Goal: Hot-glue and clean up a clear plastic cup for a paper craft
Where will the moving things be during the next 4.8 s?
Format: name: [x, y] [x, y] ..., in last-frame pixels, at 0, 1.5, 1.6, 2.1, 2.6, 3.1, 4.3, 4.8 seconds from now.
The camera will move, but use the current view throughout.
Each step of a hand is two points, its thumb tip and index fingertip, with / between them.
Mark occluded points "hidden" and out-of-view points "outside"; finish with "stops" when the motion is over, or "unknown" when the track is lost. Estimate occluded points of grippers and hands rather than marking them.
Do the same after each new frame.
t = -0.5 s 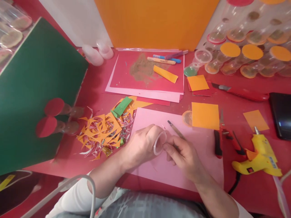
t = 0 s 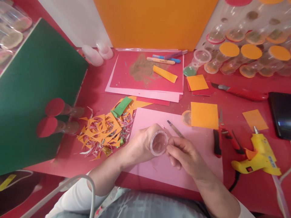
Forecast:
left hand: [164, 148]/[160, 139] [165, 153]/[162, 143] [165, 153]/[162, 143] [160, 144]/[161, 141] [161, 140]/[160, 139] [161, 138]/[161, 142] [162, 142]/[159, 137] [163, 144]/[160, 140]
right hand: [164, 146]/[170, 158] [164, 147]/[166, 159] [165, 149]/[166, 159] [164, 148]/[167, 151] [166, 145]/[165, 149] [169, 143]/[167, 149] [166, 144]/[165, 147] [169, 144]/[168, 149]

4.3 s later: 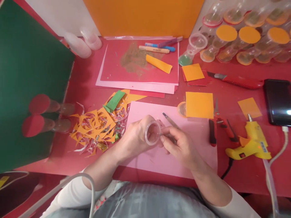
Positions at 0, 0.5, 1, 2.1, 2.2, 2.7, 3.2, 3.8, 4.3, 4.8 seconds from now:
left hand: [157, 135]/[154, 130] [158, 137]/[155, 133] [158, 137]/[156, 133] [159, 137]/[156, 134] [160, 137]/[156, 134] [160, 138]/[156, 134] [157, 137]/[154, 132] [158, 137]/[154, 133] [160, 138]/[155, 134] [158, 135]/[152, 124]
right hand: [161, 136]/[160, 139] [164, 136]/[163, 142] [163, 136]/[163, 142] [164, 137]/[163, 141] [164, 137]/[163, 141] [165, 136]/[163, 140] [164, 135]/[160, 139] [164, 135]/[159, 138] [167, 135]/[166, 142] [166, 134]/[160, 130]

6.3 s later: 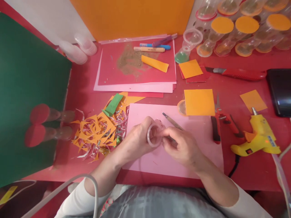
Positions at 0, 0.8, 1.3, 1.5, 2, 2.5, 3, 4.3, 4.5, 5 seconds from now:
left hand: [157, 138]/[154, 132] [158, 137]/[158, 131] [156, 137]/[157, 133] [156, 136]/[156, 134] [156, 132]/[157, 132] [154, 132]/[155, 132] [154, 133]/[155, 132] [161, 138]/[159, 133] [163, 137]/[157, 132] [159, 137]/[157, 134]
right hand: [167, 137]/[159, 139] [168, 136]/[166, 143] [161, 137]/[159, 140] [164, 137]/[161, 141] [165, 135]/[162, 140] [164, 135]/[159, 136] [166, 134]/[160, 135] [168, 134]/[166, 140] [165, 132]/[161, 137] [166, 135]/[164, 139]

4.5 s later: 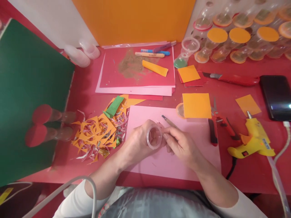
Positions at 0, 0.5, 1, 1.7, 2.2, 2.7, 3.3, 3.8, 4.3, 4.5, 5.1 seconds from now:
clear plastic cup: [154, 137] [155, 138] [156, 138] [155, 139] [154, 138] [152, 136] [158, 133] [158, 131] [157, 129] [152, 126] [150, 129]
left hand: [162, 139]/[157, 133] [158, 138]/[156, 135] [159, 136]/[156, 135] [158, 138]/[156, 135] [160, 138]/[157, 134] [160, 142]/[157, 136] [157, 135]/[158, 129] unknown
right hand: [164, 134]/[160, 138] [165, 136]/[163, 141] [166, 136]/[163, 140] [166, 136]/[164, 141] [166, 136]/[163, 140] [168, 135]/[168, 141] [183, 145]/[177, 144] [66, 139]/[65, 145] [108, 116]/[105, 113] [156, 132]/[152, 126] [148, 148]/[144, 124]

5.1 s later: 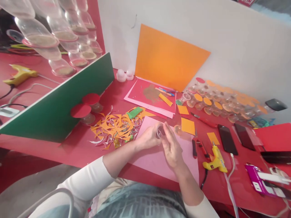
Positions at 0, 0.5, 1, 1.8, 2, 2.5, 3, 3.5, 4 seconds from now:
clear plastic cup: [161, 131] [158, 129] [161, 132] [163, 140] [163, 139] [165, 142] stops
left hand: [164, 140]/[165, 131] [164, 136]/[163, 129] [165, 137]/[165, 132] [163, 138]/[165, 139] [163, 139]/[165, 140] [162, 142]/[166, 143] [164, 144]/[165, 145] [164, 143]/[164, 145] [166, 143]/[165, 143]
right hand: [161, 140]/[163, 123] [164, 155]/[157, 145] [171, 140]/[169, 138] [169, 138]/[170, 139] [168, 138]/[170, 140] [169, 138]/[170, 140] [170, 141]/[172, 142] [171, 140]/[172, 142] [168, 141]/[170, 141]

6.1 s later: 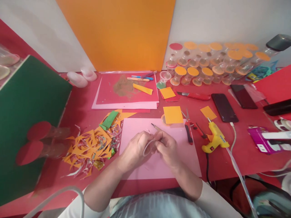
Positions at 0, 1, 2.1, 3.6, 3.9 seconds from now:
clear plastic cup: [150, 147] [151, 141] [150, 144] [148, 142] [147, 142]
left hand: [151, 145]/[152, 145] [147, 140]/[152, 139] [147, 141]/[153, 142] [151, 143]/[153, 135] [149, 141]/[153, 136]
right hand: [154, 143]/[157, 142] [157, 135]/[155, 136] [157, 137]/[155, 140] [155, 136]/[153, 139] [155, 139]/[154, 144]

